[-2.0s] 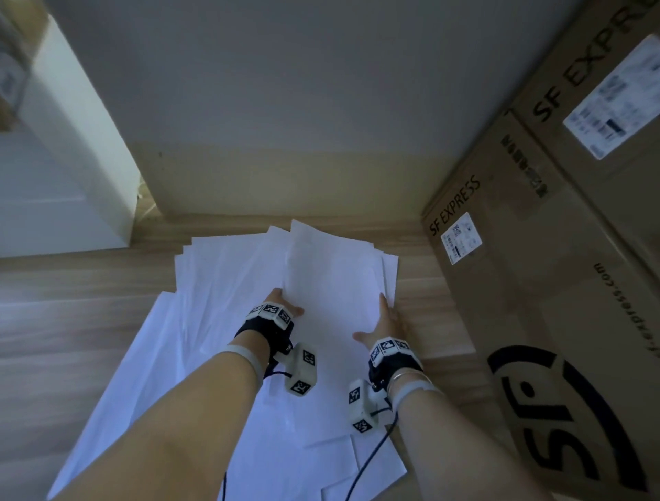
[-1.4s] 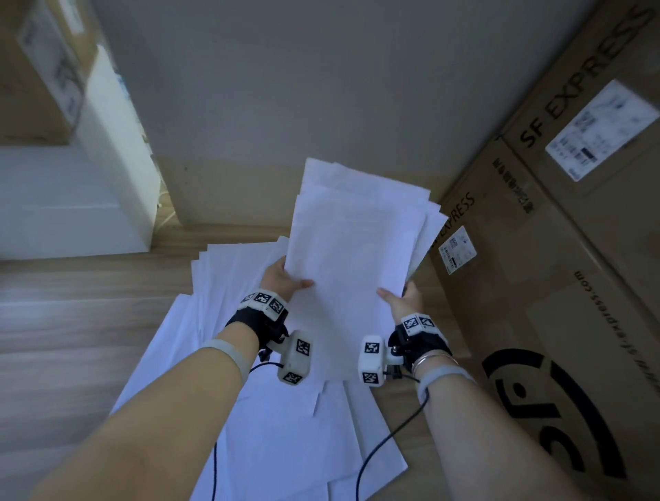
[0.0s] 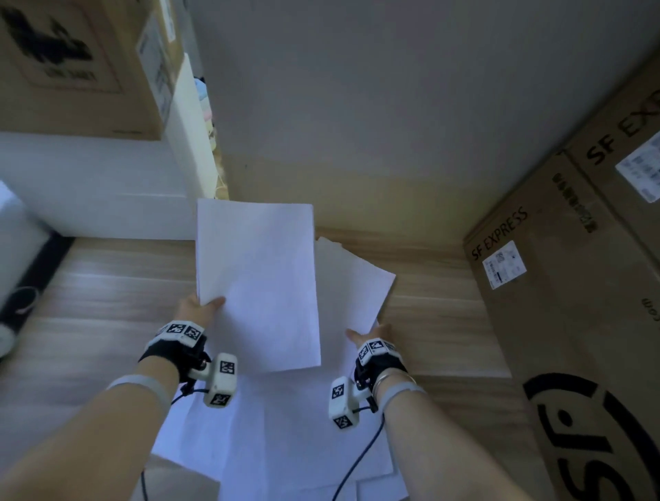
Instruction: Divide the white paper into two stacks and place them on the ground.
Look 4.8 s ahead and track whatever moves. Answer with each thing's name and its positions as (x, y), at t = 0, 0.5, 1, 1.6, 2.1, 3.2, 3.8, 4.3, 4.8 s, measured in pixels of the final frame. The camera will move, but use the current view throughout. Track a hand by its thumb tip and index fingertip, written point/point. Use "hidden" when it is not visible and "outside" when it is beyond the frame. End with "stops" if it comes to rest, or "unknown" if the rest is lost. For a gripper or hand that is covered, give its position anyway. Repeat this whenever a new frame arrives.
stack of white paper: (260, 286) (234, 303) (234, 311) (234, 316) (248, 325) (303, 319) (299, 314) (309, 269) (301, 291)
left hand: (223, 300)/(209, 306) (196, 319)/(182, 325) (198, 328)/(179, 337) (200, 332)/(181, 341) (213, 339)/(194, 346) (238, 337)/(230, 335) (257, 333)/(249, 322) (263, 291)/(257, 269) (264, 314)/(257, 299)
right hand: (346, 328)/(379, 327) (377, 327)/(377, 325) (391, 327)/(393, 319) (359, 340)/(373, 311) (345, 339)/(353, 329) (372, 324)/(373, 316) (325, 339)/(341, 327) (330, 279)/(348, 275) (322, 313)/(332, 298)

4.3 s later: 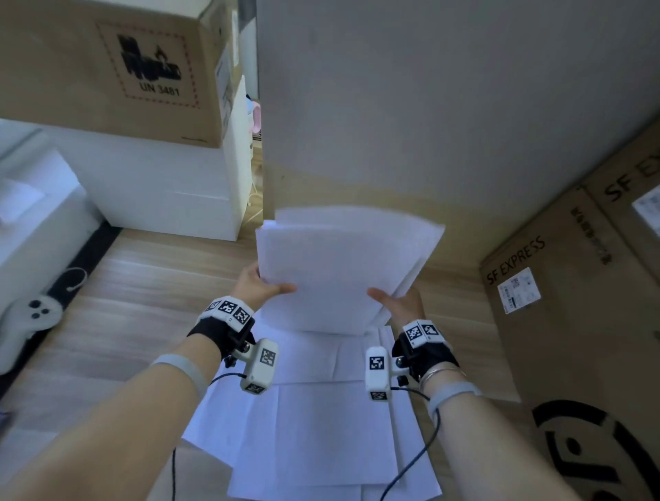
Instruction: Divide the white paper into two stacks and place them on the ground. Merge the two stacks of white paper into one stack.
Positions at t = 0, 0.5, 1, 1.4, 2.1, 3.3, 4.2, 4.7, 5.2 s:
stack of white paper: (338, 274) (327, 294) (278, 310) (274, 320) (278, 328) (288, 328) (282, 324) (297, 328) (303, 338)
left hand: (293, 289)/(289, 269) (292, 311)/(285, 298) (240, 316)/(231, 320) (242, 323)/(223, 332) (246, 332)/(229, 342) (255, 336)/(242, 331) (251, 333)/(233, 337) (263, 335)/(254, 329) (268, 342)/(261, 340)
right hand: (357, 284)/(372, 284) (344, 317)/(353, 305) (328, 337)/(347, 327) (336, 355)/(354, 330) (385, 360)/(388, 355) (377, 394)/(408, 356) (382, 363)/(386, 360) (410, 399)/(409, 394) (410, 394)/(432, 385)

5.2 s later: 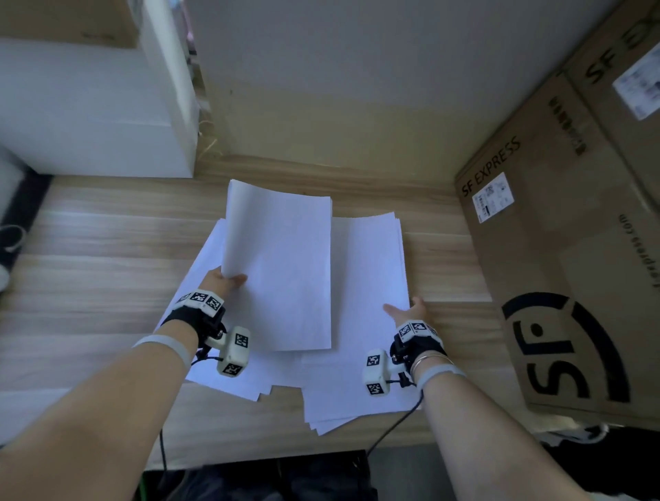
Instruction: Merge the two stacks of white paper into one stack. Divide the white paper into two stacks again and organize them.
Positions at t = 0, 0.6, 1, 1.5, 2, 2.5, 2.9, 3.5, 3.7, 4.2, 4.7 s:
stack of white paper: (280, 269) (276, 258) (322, 228) (331, 188) (315, 220) (274, 241) (264, 247) (267, 251) (261, 254) (257, 251) (266, 257)
left hand: (244, 277)/(237, 276) (243, 265)/(234, 265) (266, 218)/(282, 230) (286, 204)/(277, 179) (275, 235)/(268, 234) (237, 261)/(229, 255) (230, 265)/(213, 272) (236, 267)/(219, 274) (233, 271)/(214, 277) (225, 266)/(213, 272) (234, 276)/(222, 279)
right hand: (391, 307)/(411, 297) (427, 256)/(425, 258) (359, 245)/(364, 238) (359, 198)/(371, 186) (337, 238)/(346, 234) (347, 285)/(370, 270) (378, 281)/(382, 283) (402, 255)/(402, 256) (374, 264)/(379, 264) (363, 265)/(368, 260) (400, 267)/(413, 259)

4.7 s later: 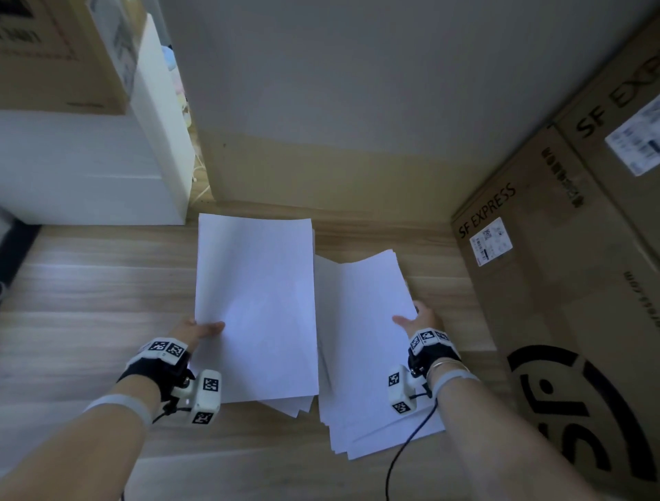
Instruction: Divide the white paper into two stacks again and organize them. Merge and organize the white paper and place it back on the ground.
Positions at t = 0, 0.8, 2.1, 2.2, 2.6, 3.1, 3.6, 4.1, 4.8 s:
stack of white paper: (258, 308) (314, 297) (251, 278) (245, 289) (249, 310) (280, 321) (280, 322) (327, 305) (329, 243)
left hand: (223, 330)/(210, 332) (253, 322)/(241, 320) (213, 298)/(206, 311) (209, 307)/(202, 324) (213, 328)/(198, 330) (242, 334)/(231, 335) (246, 337)/(228, 338) (256, 331)/(235, 330) (280, 263)/(275, 247)
right hand: (398, 317)/(412, 307) (375, 287)/(375, 282) (327, 305)/(333, 306) (329, 315)/(344, 308) (320, 322)/(318, 323) (399, 335)/(415, 336) (413, 336)/(423, 331) (415, 299)/(417, 295) (368, 260)/(372, 244)

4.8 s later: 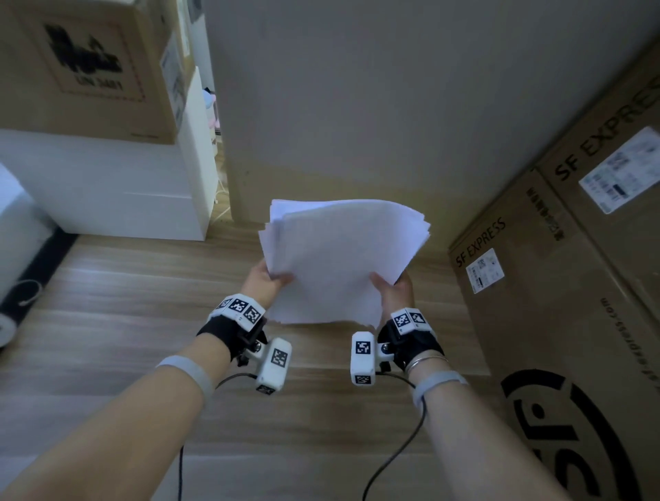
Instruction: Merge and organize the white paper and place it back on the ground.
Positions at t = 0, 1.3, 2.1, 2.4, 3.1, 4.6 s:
stack of white paper: (335, 260) (324, 264) (315, 264) (320, 266) (313, 284) (332, 293)
left hand: (291, 275)/(287, 262) (281, 200)/(275, 196) (263, 197)/(260, 195) (296, 239)/(275, 206) (277, 288)/(265, 270) (295, 304)/(287, 296)
right hand: (370, 277)/(373, 264) (356, 246)/(377, 220) (348, 256)/(361, 239) (357, 247)/(360, 253) (331, 297)/(345, 281) (364, 315)/(370, 308)

